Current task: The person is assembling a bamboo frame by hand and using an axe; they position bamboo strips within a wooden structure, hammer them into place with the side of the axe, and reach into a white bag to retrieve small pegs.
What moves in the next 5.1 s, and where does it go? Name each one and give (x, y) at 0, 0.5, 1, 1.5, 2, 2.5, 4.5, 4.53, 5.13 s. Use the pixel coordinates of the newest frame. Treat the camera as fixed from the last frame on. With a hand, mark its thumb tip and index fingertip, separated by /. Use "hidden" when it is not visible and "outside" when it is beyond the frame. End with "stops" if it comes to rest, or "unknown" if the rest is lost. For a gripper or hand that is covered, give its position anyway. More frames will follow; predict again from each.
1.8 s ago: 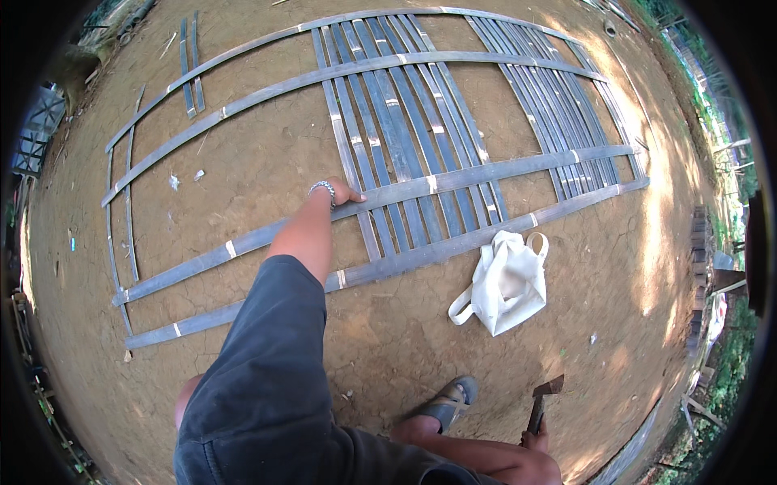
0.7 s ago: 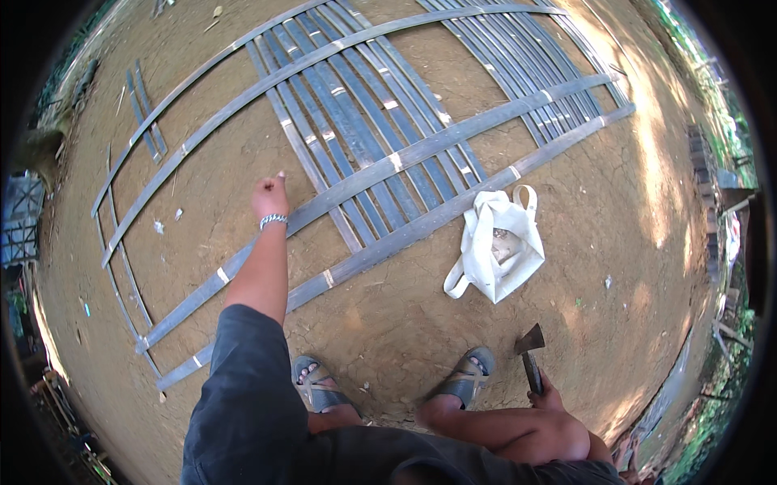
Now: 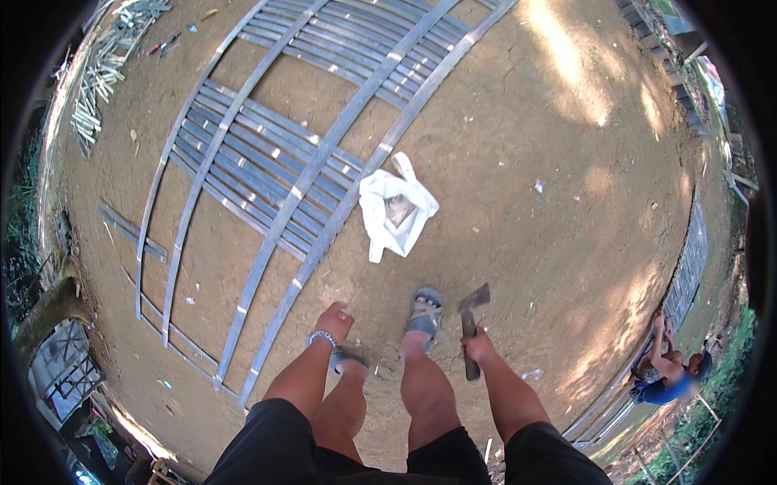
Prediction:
axe with wooden handle: (469, 325) (509, 386) (504, 356) (556, 297) (565, 167) (499, 112) outside outside outside
white cloth bag: (396, 211) (396, 211) (397, 218) (261, 191) (160, 150) (185, 42) outside stops
left hand: (349, 317)/(342, 307) (382, 231)/(352, 229) (364, 213)/(363, 207) (216, 207)/(220, 205) (122, 174)/(125, 186) (152, 53)/(153, 63) outside outside outside
right hand: (460, 341)/(465, 333) (497, 397)/(504, 392) (495, 371)/(500, 366) (552, 318)/(553, 314) (565, 184)/(566, 185) (492, 124)/(496, 135) outside outside outside

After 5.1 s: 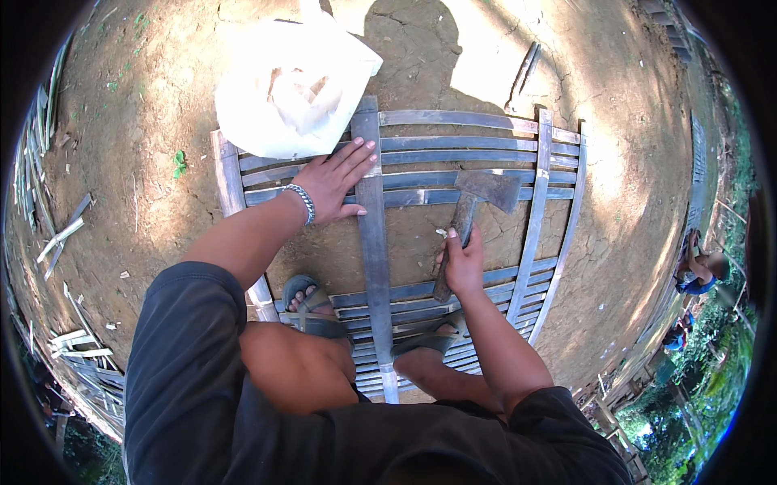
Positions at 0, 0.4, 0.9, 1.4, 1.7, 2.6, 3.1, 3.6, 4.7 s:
axe with wooden handle: (469, 211) (444, 210) (443, 211) (448, 213) (449, 214) (459, 217) stops
white cloth bag: (293, 89) (293, 89) (293, 89) (292, 84) (299, 86) (306, 76) (308, 80) (308, 78) (294, 86)
left hand: (363, 209)/(373, 156) (359, 207)/(364, 150) (332, 173)/(331, 128) (301, 126)/(303, 115) (282, 70)/(289, 56) (322, 63)/(316, 39) (328, 61)/(323, 46) (286, 58)/(297, 36) (283, 55)/(296, 52)
right hand: (450, 231)/(457, 222) (429, 231)/(441, 217) (428, 233)/(434, 225) (430, 232)/(436, 231) (433, 232)/(440, 232) (440, 233)/(446, 233) stops

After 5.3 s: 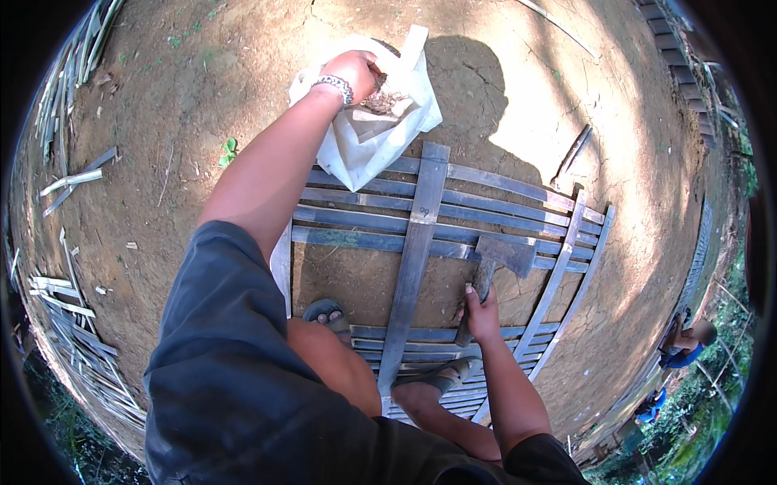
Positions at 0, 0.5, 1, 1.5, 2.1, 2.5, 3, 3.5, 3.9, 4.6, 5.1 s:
axe with wooden handle: (487, 274) (489, 275) (487, 275) (486, 271) (485, 271) (509, 284) (520, 437) outside (238, 481) (153, 426) (48, 279)
small thin nail: hidden hidden hidden hidden (411, 169) (377, 143) (247, 138) (109, 159) (132, 161) (233, 38) hidden
left hand: (370, 74)/(376, 73) (395, 82)/(391, 73) (397, 80)/(395, 75) (392, 76)/(389, 70) (406, 163)/(415, 162) (375, 142)/(381, 135) (153, 399)/(152, 391) (96, 158)/(110, 158) (142, 137)/(155, 141) (254, 10)/(254, 31) outside
right hand: (467, 287)/(471, 287) (469, 287)/(475, 287) (467, 286)/(471, 286) (467, 286)/(471, 286) (466, 285)/(468, 286) (499, 305)/(499, 301) (510, 449)/(514, 447) outside outside (131, 414)/(132, 418) (33, 267)/(34, 275)

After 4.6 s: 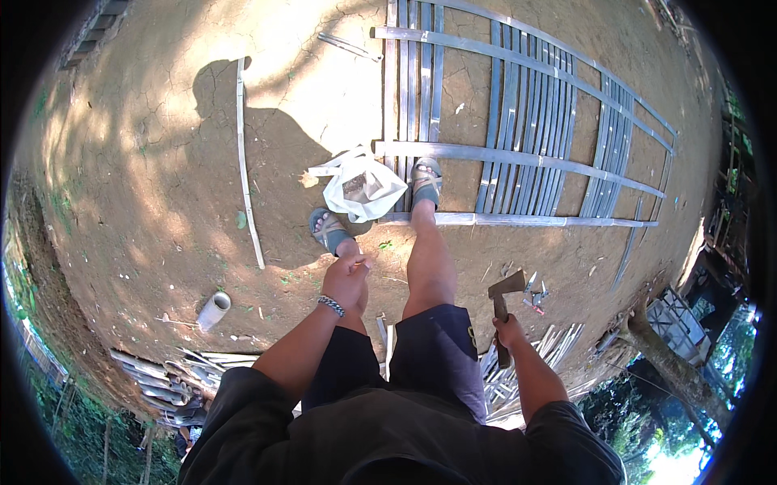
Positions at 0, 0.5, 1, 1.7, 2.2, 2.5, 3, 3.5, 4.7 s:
axe with wooden handle: (501, 309) (432, 351) (434, 294) (434, 194) (434, 164) (441, 163) (439, 173) (440, 173) (416, 184)
small thin nail: (369, 262) hidden hidden (414, 139) (409, 136) (404, 139) (397, 137) (398, 139) (399, 150)
left hand: (363, 260)/(363, 257) (321, 217)/(322, 212) (365, 178)/(370, 174) (413, 136)/(414, 134) (411, 133)/(411, 131) (404, 137)/(407, 135) (393, 138)/(399, 134) (396, 138)/(400, 135) (396, 149)/(396, 148)
right hand: (491, 318)/(497, 320) (425, 358)/(429, 362) (424, 299)/(425, 305) (423, 197)/(424, 198) (419, 164)/(425, 166) (423, 161)/(431, 166) (420, 173)/(435, 179) (421, 173)/(435, 179) (398, 190)/(415, 188)

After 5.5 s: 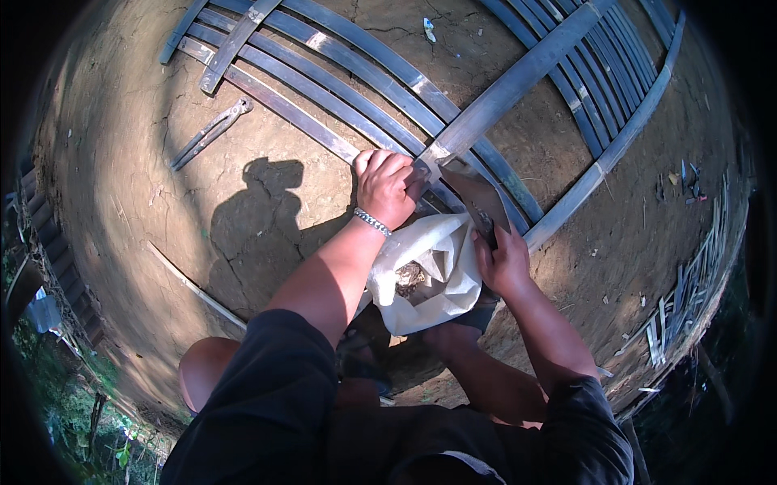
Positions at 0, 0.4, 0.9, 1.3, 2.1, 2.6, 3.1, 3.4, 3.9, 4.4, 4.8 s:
axe with wooden handle: (481, 212) (484, 225) (461, 210) (500, 216) (518, 234) (512, 226) (522, 226) (516, 224) (508, 226) (503, 229) (493, 229)
left hand: (417, 178)/(416, 178) (419, 180)/(415, 177) (392, 172)/(393, 136) (391, 173)/(397, 146) (363, 155)/(362, 149) (366, 145)/(362, 149) (387, 138)/(383, 139) (399, 159)/(395, 147) (410, 171)/(406, 165) (405, 171)/(403, 166) (413, 172)/(413, 168)
right hand: (477, 238)/(486, 198) (474, 240)/(481, 205) (470, 237)/(470, 203) (478, 239)/(487, 215) (504, 271)/(519, 234) (496, 268)/(515, 228) (501, 269)/(516, 234) (495, 268)/(513, 229) (489, 270)/(503, 234) (484, 274)/(498, 239) (483, 269)/(502, 231)

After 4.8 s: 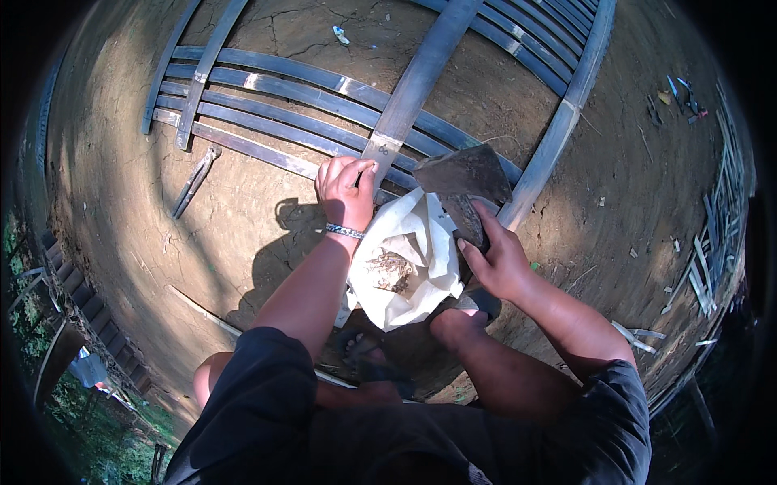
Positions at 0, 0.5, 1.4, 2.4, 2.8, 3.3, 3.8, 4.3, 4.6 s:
axe with wooden handle: (463, 200) (413, 179) (448, 191) (460, 153) (469, 155) (512, 163) (543, 171) (570, 195) (565, 198)
bamboo slat frame: (431, 51) (431, 51) (431, 51) (431, 51) (431, 51) (437, 6) outside outside outside
left hand: (371, 167)/(369, 164) (374, 171)/(373, 168) (341, 154)/(324, 122) (345, 158)/(341, 139) (349, 164)/(337, 141) (360, 187)/(351, 188) (346, 171)/(362, 177) (326, 173)/(353, 174) (348, 165)/(345, 157)
right hand: (463, 245)/(473, 200) (440, 209)/(426, 163) (453, 216)/(442, 175) (459, 183)/(458, 151) (462, 188)/(472, 147) (507, 197)/(515, 159) (526, 200)/(531, 190) (553, 205)/(551, 197) (559, 213)/(553, 206)

